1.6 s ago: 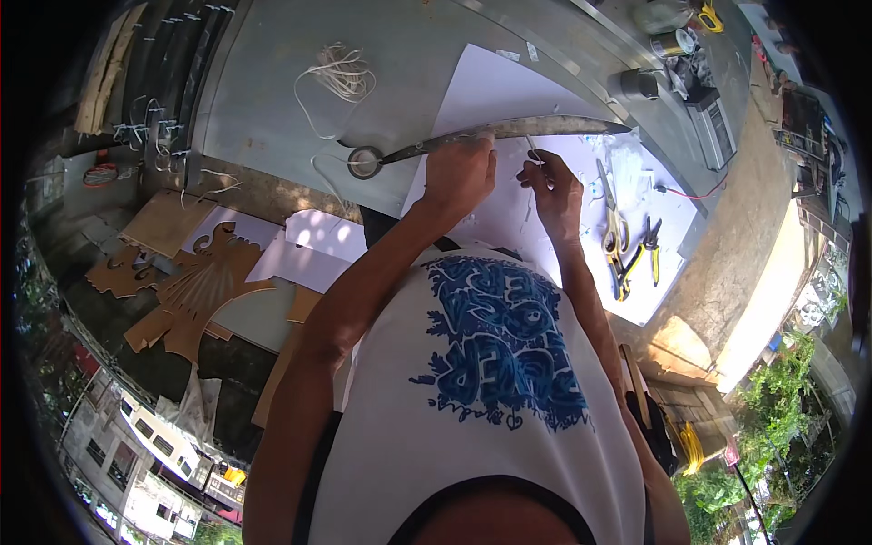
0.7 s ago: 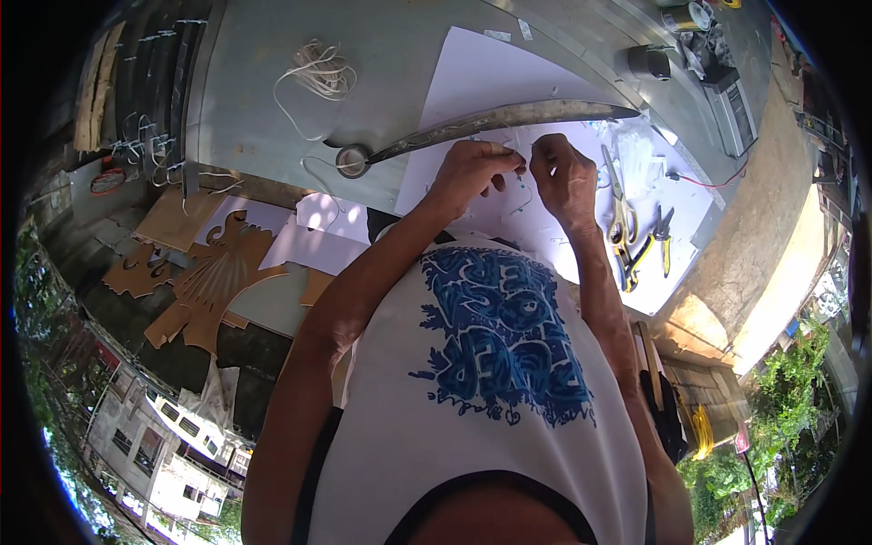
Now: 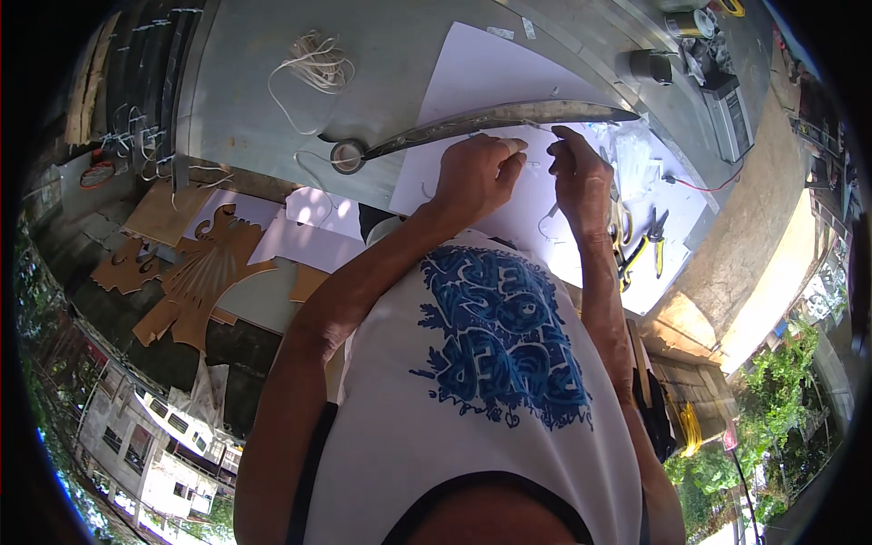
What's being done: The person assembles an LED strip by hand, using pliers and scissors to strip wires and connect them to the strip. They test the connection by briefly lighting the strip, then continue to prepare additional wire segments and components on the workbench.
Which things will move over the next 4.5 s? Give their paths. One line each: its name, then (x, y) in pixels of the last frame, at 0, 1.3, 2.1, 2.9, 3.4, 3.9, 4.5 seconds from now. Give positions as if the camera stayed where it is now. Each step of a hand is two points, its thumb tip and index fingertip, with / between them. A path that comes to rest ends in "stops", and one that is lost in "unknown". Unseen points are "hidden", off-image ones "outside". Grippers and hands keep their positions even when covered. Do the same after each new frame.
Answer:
left hand: (524, 160)/(521, 143) (514, 168)/(519, 141) (513, 162)/(510, 152) (508, 162)/(509, 154) (511, 158)/(512, 154) (527, 152)/(528, 142) (539, 156)/(540, 146)
right hand: (558, 148)/(555, 136) (547, 117)/(544, 113) (551, 120)/(549, 117) (552, 121)/(553, 121) (570, 134)/(574, 124) (565, 146)/(558, 139) (561, 145)/(558, 145)

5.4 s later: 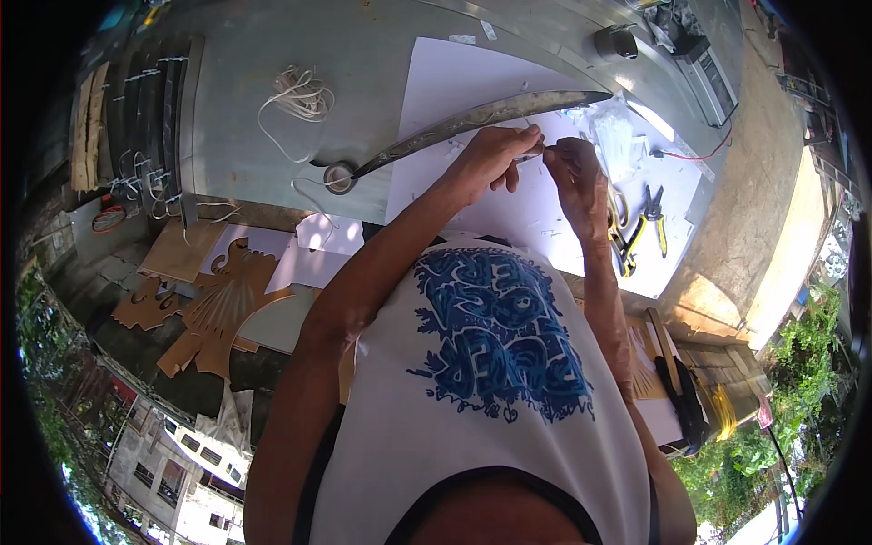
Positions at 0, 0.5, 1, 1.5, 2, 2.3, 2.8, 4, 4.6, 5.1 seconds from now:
long curved metal LED strip: (481, 114) (481, 114) (479, 118) (479, 118) (467, 125) (462, 127) (464, 126) (462, 128) (471, 126) (470, 124)
left hand: (537, 131)/(538, 146) (545, 129)/(548, 142) (516, 144)/(522, 121) (523, 123)/(531, 104) (492, 148)/(501, 128) (513, 149)/(520, 126) (519, 161)/(525, 135) (518, 158)/(521, 144) stops
right hand: (550, 154)/(561, 145) (552, 141)/(556, 134) (565, 110)/(566, 109) (563, 109)/(566, 103) (557, 113)/(559, 110) (555, 112)/(555, 114) (547, 112)/(550, 115) (545, 114)/(548, 120) (626, 95)/(613, 82) (556, 121)/(569, 106)

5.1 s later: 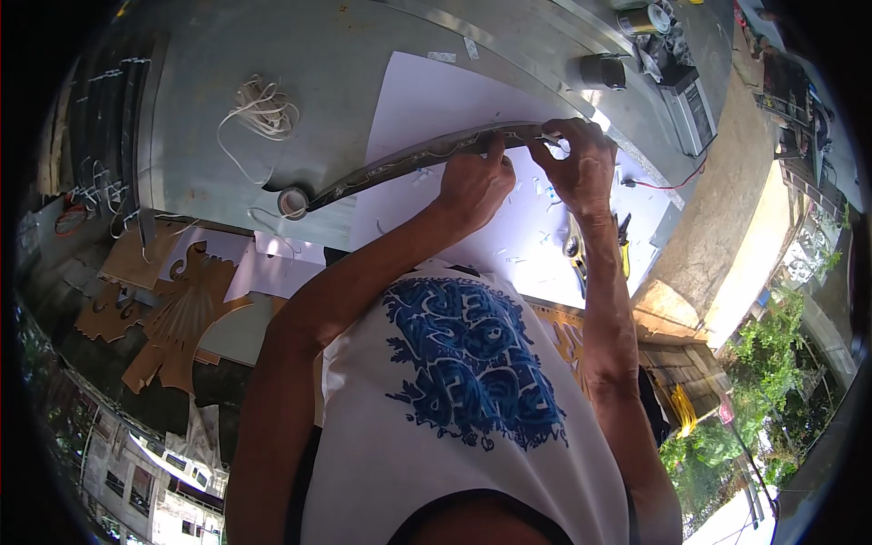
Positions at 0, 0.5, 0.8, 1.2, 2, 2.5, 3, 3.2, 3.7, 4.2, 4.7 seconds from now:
long curved metal LED strip: (447, 146) (440, 147) (439, 146) (441, 147) (448, 131) (479, 124) (429, 125) (414, 133) (407, 144) stops
scissors with pale handles: (572, 234) (572, 234) (572, 234) (572, 234) (572, 234) (572, 234) (572, 234) (572, 234) (572, 234) (545, 200) (555, 234)
left hand: (488, 177)/(491, 158) (496, 175)/(496, 166) (498, 170)/(497, 163) (503, 170)/(503, 161) (433, 203)/(433, 195) (440, 174)/(443, 162) (491, 148)/(492, 130) (488, 135)/(492, 111) (497, 119)/(496, 110) (504, 113)/(500, 109) (520, 116)/(518, 108)
right hand: (534, 143)/(548, 129) (531, 131)/(542, 131) (536, 127)/(541, 121) (527, 120)/(531, 111) (543, 101)/(537, 98) (588, 98)/(581, 100) (536, 132)/(539, 127) (523, 124)/(524, 125) (518, 100)/(519, 98) (542, 221)/(550, 208) (553, 250)/(548, 243)

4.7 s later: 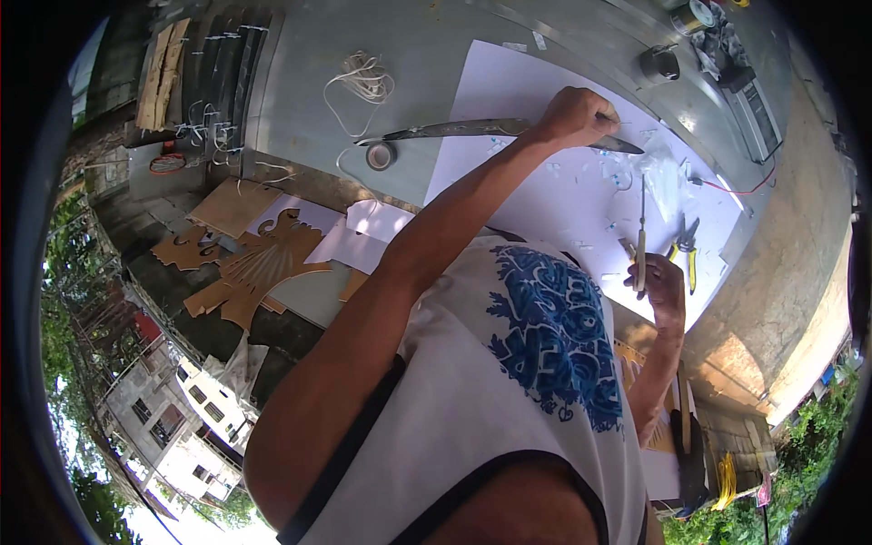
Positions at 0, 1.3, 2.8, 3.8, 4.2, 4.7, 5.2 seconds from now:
long curved metal LED strip: (507, 127) (507, 127) (529, 127) stops
scissors with pale handles: (642, 238) (681, 188) stops
left hand: (616, 128)/(615, 121) (600, 128)/(603, 121) (597, 168)/(596, 168) (604, 161)/(603, 163) (605, 152)/(604, 162) (610, 148)/(606, 163) (611, 154)/(613, 138)
right hand: (638, 269)/(634, 263) (676, 217)/(681, 213) (606, 144)/(613, 148) (671, 147)/(665, 121) (608, 168)/(614, 159) (609, 158)/(617, 154) (639, 145)/(637, 144)

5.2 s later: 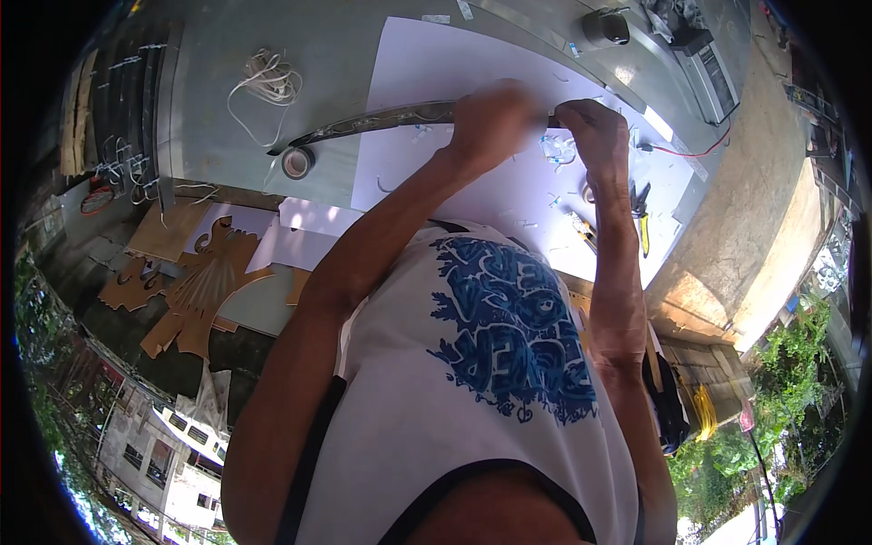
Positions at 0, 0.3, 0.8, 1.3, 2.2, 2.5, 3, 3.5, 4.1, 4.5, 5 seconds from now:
left hand: (533, 121)/(534, 103) (539, 123)/(537, 108) (536, 125)/(535, 117) (499, 137)/(515, 125) (508, 140)/(528, 137) (510, 142)/(527, 138) (510, 137)/(523, 139) (516, 138)/(518, 140) (536, 140)/(540, 137) (534, 136)/(537, 131) (532, 138)/(528, 125)
right hand: (563, 109)/(561, 107) (562, 108)/(556, 105) (565, 121)/(568, 121) (573, 134)/(577, 135) (567, 143)/(566, 146) (567, 143)/(564, 144) (583, 161)/(578, 151) (562, 165)/(555, 138) (560, 147)/(558, 135) (553, 137)/(555, 131) (551, 131)/(549, 124)

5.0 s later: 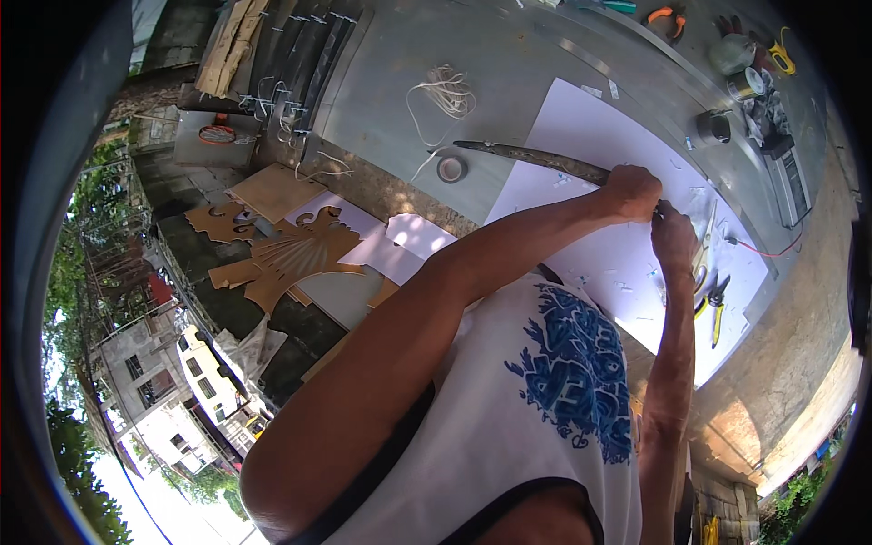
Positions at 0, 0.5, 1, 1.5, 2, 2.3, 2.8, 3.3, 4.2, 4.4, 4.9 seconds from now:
long curved metal LED strip: (572, 166) (580, 166) (575, 165) (569, 129) (561, 125) (561, 125) (561, 125) (572, 131) (604, 158) stops
cut length of white wire: (422, 165) (422, 165) (430, 169) (435, 172) (460, 213) (475, 218) (513, 240) (569, 229) (714, 259) (719, 268) (675, 269)
left hand: (642, 212)/(641, 201) (528, 184)/(525, 170) (433, 188)/(408, 169) (435, 182)/(417, 174) (468, 219)/(476, 224) (462, 190)/(472, 196) (496, 210)/(504, 217) (567, 239)/(557, 212) (701, 261)/(693, 258) (710, 264)/(712, 247) (695, 263)/(693, 261)
right hand: (658, 210)/(658, 205) (656, 212)/(661, 208) (597, 191)/(591, 156) (601, 139)/(582, 120) (496, 217)/(490, 216) (523, 261)/(521, 252) (542, 254)/(548, 243) (586, 227)/(589, 219) (740, 250)/(731, 249) (736, 266)/(727, 263) (676, 271)/(671, 266)

